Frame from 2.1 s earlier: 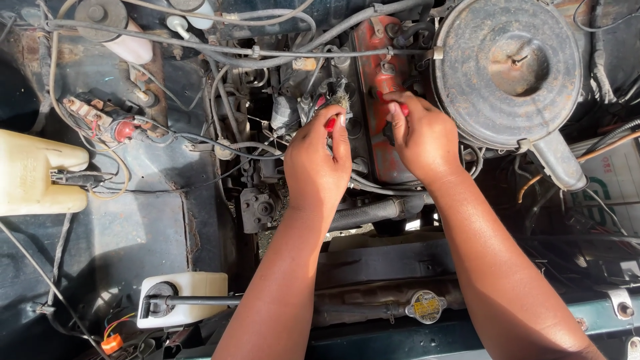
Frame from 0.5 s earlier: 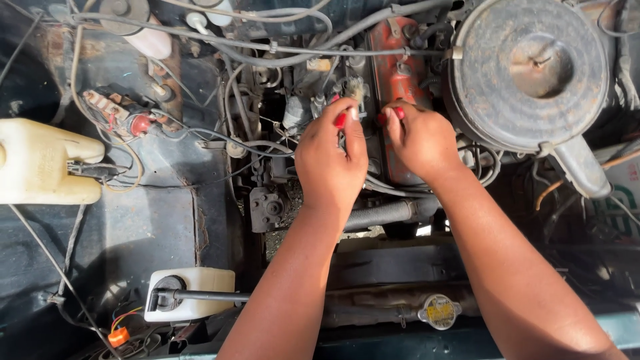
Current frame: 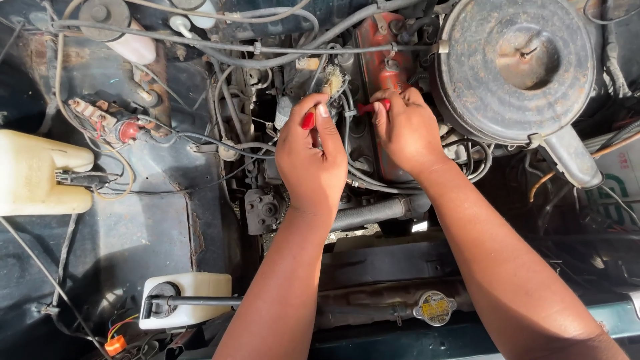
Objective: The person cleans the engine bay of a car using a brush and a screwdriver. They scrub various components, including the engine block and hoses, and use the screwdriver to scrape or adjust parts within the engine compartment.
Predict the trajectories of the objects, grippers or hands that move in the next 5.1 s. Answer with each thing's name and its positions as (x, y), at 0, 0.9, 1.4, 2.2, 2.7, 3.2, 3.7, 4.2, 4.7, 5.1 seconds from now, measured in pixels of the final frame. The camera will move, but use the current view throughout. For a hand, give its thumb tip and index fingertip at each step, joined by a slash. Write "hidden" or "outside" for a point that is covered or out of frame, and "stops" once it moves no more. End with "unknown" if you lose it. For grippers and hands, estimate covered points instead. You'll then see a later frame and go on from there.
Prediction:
wooden paintbrush with red tip: (322, 100) (313, 96) (374, 126) (392, 103) (463, 53) outside outside outside (373, 4) (383, 12)
small red plastic-handled wire brush: (369, 107) (397, 105) (386, 137) (380, 140) (363, 137) stops
left hand: (319, 110)/(326, 99) (305, 108)/(311, 94) (369, 129)/(379, 120) (376, 131)/(366, 114) (363, 126)/(353, 131) (363, 129)/(350, 152) (361, 128)/(348, 151) (363, 128)/(350, 153) (360, 129)/(347, 152) (366, 130)/(352, 147)
right hand: (380, 105)/(378, 100) (418, 84)/(400, 97) (398, 130)/(367, 89) (379, 108)/(385, 103) (487, 21)/(455, 65) outside outside outside (365, 4)/(372, 3) (375, 9)/(393, 21)

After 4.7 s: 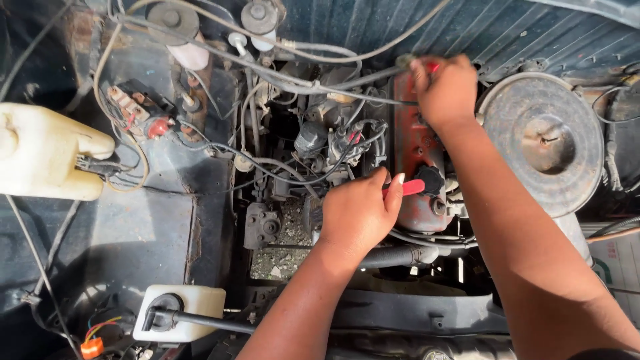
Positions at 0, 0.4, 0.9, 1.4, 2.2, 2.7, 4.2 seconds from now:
wooden paintbrush with red tip: (420, 65) (427, 74) (419, 81) (402, 75) (405, 56) (391, 45) (312, 32)
small red plastic-handled wire brush: (394, 190) (396, 191) (393, 186) (392, 185) (369, 157) (365, 161) (358, 154)
left hand: (397, 180)/(378, 197) (403, 183)/(383, 193) (399, 179)/(380, 187) (398, 177)/(379, 188) (361, 174)/(357, 158) (368, 182)/(352, 164) (361, 180)/(348, 164)
right hand: (414, 63)/(418, 63) (422, 70)/(433, 83) (421, 76)/(434, 97) (406, 74)/(420, 90) (397, 54)/(402, 54) (388, 49)/(392, 51) (321, 34)/(308, 28)

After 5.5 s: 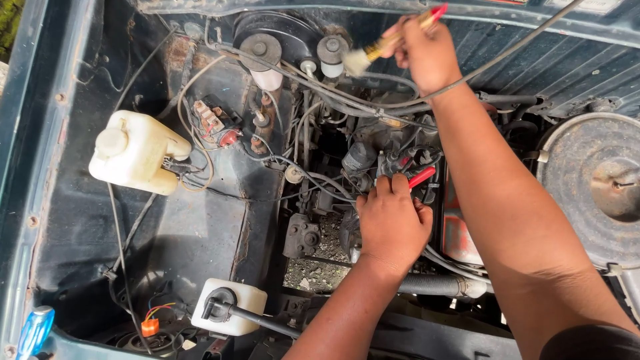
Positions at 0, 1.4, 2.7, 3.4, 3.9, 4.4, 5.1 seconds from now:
wooden paintbrush with red tip: (394, 40) (373, 16) (349, 30) (362, 22) (392, 36) (474, 79) (526, 239)
small red plastic-handled wire brush: (413, 181) (412, 180) (412, 180) (412, 180) (414, 181) (414, 179) (454, 215)
left hand: (415, 206)/(402, 188) (415, 205)/(400, 186) (414, 206)/(401, 187) (415, 204)/(401, 186) (416, 205)/(403, 186) (418, 196)/(404, 186) (456, 227)/(460, 211)
right hand: (407, 22)/(386, 39) outside/(363, 20) (348, 3)/(343, 40) outside/(363, 24) (400, 10)/(377, 45) (489, 60)/(458, 98) (521, 227)/(528, 255)

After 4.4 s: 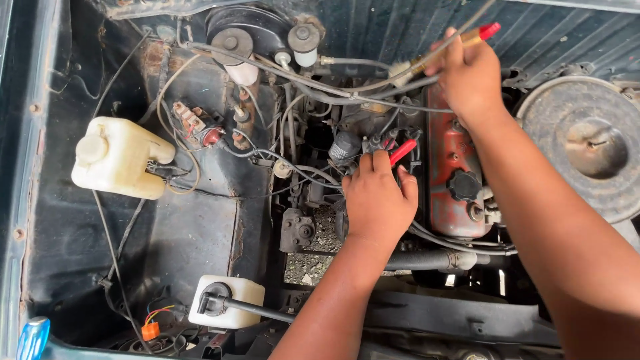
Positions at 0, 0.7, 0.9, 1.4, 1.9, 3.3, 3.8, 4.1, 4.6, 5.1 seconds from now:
wooden paintbrush with red tip: (444, 52) (509, 204) (505, 203) (526, 199) (515, 197) outside outside outside outside outside
small red plastic-handled wire brush: (395, 156) (436, 187) (454, 203) (451, 205) (478, 219) (408, 336) (415, 326) (423, 345) (416, 338) (418, 345)
left hand: (400, 171)/(386, 164) (439, 197)/(442, 182) (457, 217)/(462, 198) (454, 209)/(462, 207) (484, 230)/(495, 221) (406, 346)/(414, 338) (408, 340)/(420, 323) outside/(422, 338) (410, 351)/(413, 330) (415, 354)/(421, 336)
right hand: (456, 31)/(431, 72) (502, 192)/(513, 220) (505, 204)/(502, 218) (524, 198)/(521, 195) (523, 197)/(515, 202) outside outside outside outside outside

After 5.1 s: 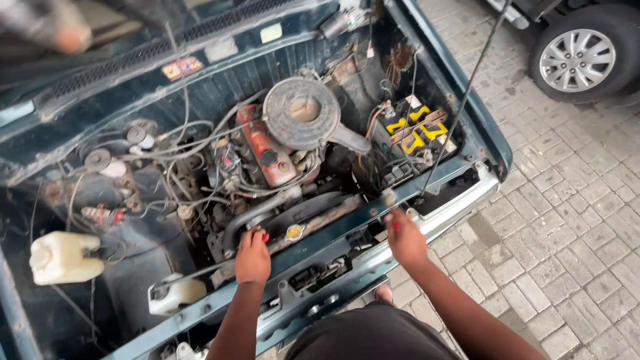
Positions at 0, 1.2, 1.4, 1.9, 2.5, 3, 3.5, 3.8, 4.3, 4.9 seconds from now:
wooden paintbrush with red tip: (392, 212) (343, 236) (319, 243) (311, 240) (360, 219) (482, 196) (444, 143) (449, 140) (453, 139) (471, 160)
small red plastic-handled wire brush: (262, 237) (263, 238) (264, 238) (266, 237) (265, 236) (328, 215) (325, 209) stops
left hand: (262, 241)/(262, 232) (264, 241)/(267, 232) (265, 241)/(268, 233) (271, 245)/(274, 238) (269, 246)/(272, 236) (342, 220)/(343, 216) (347, 209)/(335, 203) (350, 208)/(336, 204) (347, 208)/(333, 204) (346, 207)/(332, 202)
right hand: (388, 220)/(388, 213) (345, 227)/(340, 248) (324, 231)/(319, 254) (310, 238)/(307, 251) (358, 222)/(355, 236) (491, 178)/(475, 203) (435, 145)/(434, 153) (451, 137)/(441, 146) (456, 132)/(444, 141) (484, 158)/(468, 159)

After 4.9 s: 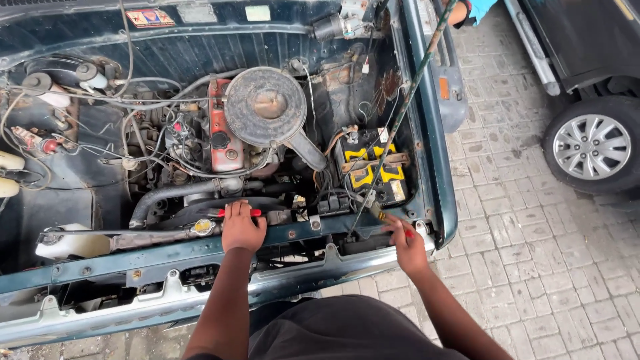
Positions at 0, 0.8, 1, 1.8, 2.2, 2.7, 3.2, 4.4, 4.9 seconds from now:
wooden paintbrush with red tip: (389, 220) (401, 212) (391, 220) (373, 222) (405, 234) (387, 212) (384, 211) (392, 221) (376, 237)
right hand: (400, 223)/(388, 217) (411, 211)/(396, 213) (405, 220)/(387, 217) (370, 211)/(364, 227) (406, 242)/(398, 229) (387, 223)/(401, 199) (384, 221)/(400, 201) (402, 217)/(387, 216) (388, 228)/(374, 231)

